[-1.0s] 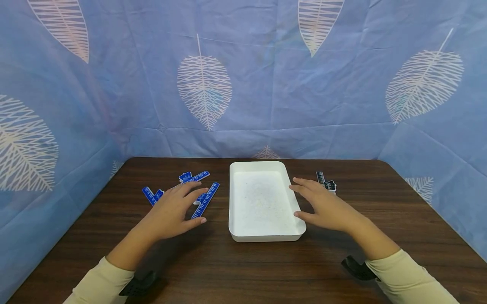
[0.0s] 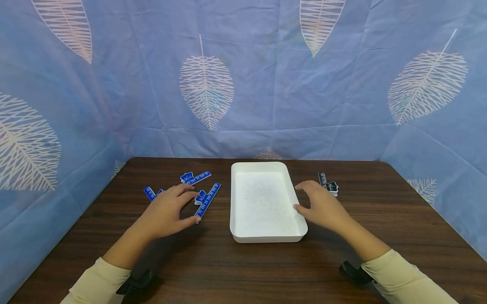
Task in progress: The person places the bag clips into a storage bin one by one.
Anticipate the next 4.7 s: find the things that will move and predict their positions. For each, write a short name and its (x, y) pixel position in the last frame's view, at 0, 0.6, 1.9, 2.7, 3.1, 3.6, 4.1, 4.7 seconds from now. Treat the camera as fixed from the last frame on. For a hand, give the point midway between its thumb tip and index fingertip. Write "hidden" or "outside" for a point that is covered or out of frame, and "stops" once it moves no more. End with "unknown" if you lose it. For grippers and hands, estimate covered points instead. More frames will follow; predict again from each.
left hand: (205, 206) (201, 206) (203, 205) (208, 204) (209, 203) (212, 202) (216, 201) (216, 200)

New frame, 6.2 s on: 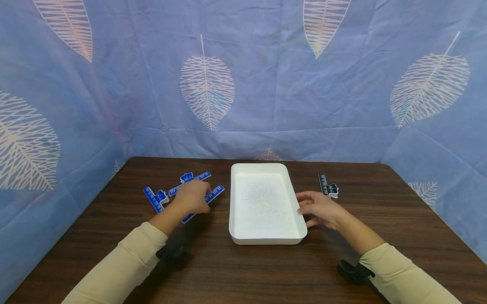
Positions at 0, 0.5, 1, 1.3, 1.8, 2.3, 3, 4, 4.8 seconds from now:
long blue piano-key clip: (205, 203) (205, 197) (210, 192) (215, 190) (225, 188) (235, 185) (244, 182) (252, 183) (251, 185)
left hand: (215, 203) (215, 196) (221, 192) (226, 191) (237, 188) (247, 183) (255, 180) (263, 183) (259, 185)

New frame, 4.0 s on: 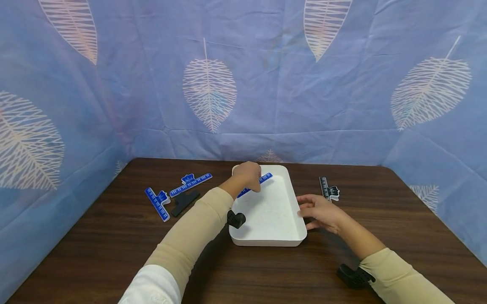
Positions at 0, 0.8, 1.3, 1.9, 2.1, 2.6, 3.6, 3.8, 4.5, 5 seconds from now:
left hand: (264, 185) (260, 187) (258, 185) (260, 185) (261, 186) (261, 190) (257, 192) (254, 192) (244, 193) (231, 192)

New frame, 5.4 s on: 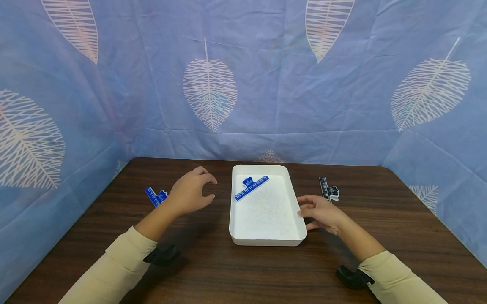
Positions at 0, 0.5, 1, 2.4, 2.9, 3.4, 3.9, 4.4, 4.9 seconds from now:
plain black bag clip: (185, 199) (185, 199) (185, 199) (188, 200) (188, 200) (189, 200) (191, 199) (195, 197) (201, 196)
left hand: (220, 191) (208, 192) (199, 195) (195, 201) (195, 201) (197, 200) (199, 199) (204, 196) (210, 195)

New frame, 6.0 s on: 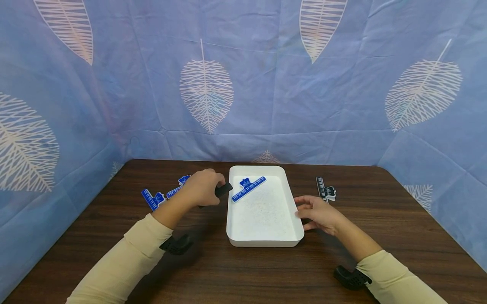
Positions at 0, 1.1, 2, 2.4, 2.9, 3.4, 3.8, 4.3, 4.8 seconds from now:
plain black bag clip: (217, 193) (239, 194) (253, 192) (261, 192) (265, 195) stops
left hand: (226, 194) (248, 195) (263, 193) (270, 193) (275, 196) stops

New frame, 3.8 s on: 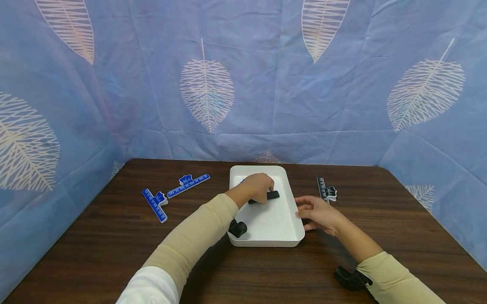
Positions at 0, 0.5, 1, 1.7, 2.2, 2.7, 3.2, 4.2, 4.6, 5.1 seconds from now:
left hand: (274, 196) (274, 194) (275, 194) (276, 200) (274, 204) (267, 204) (259, 204) (233, 202) (220, 198) (210, 196)

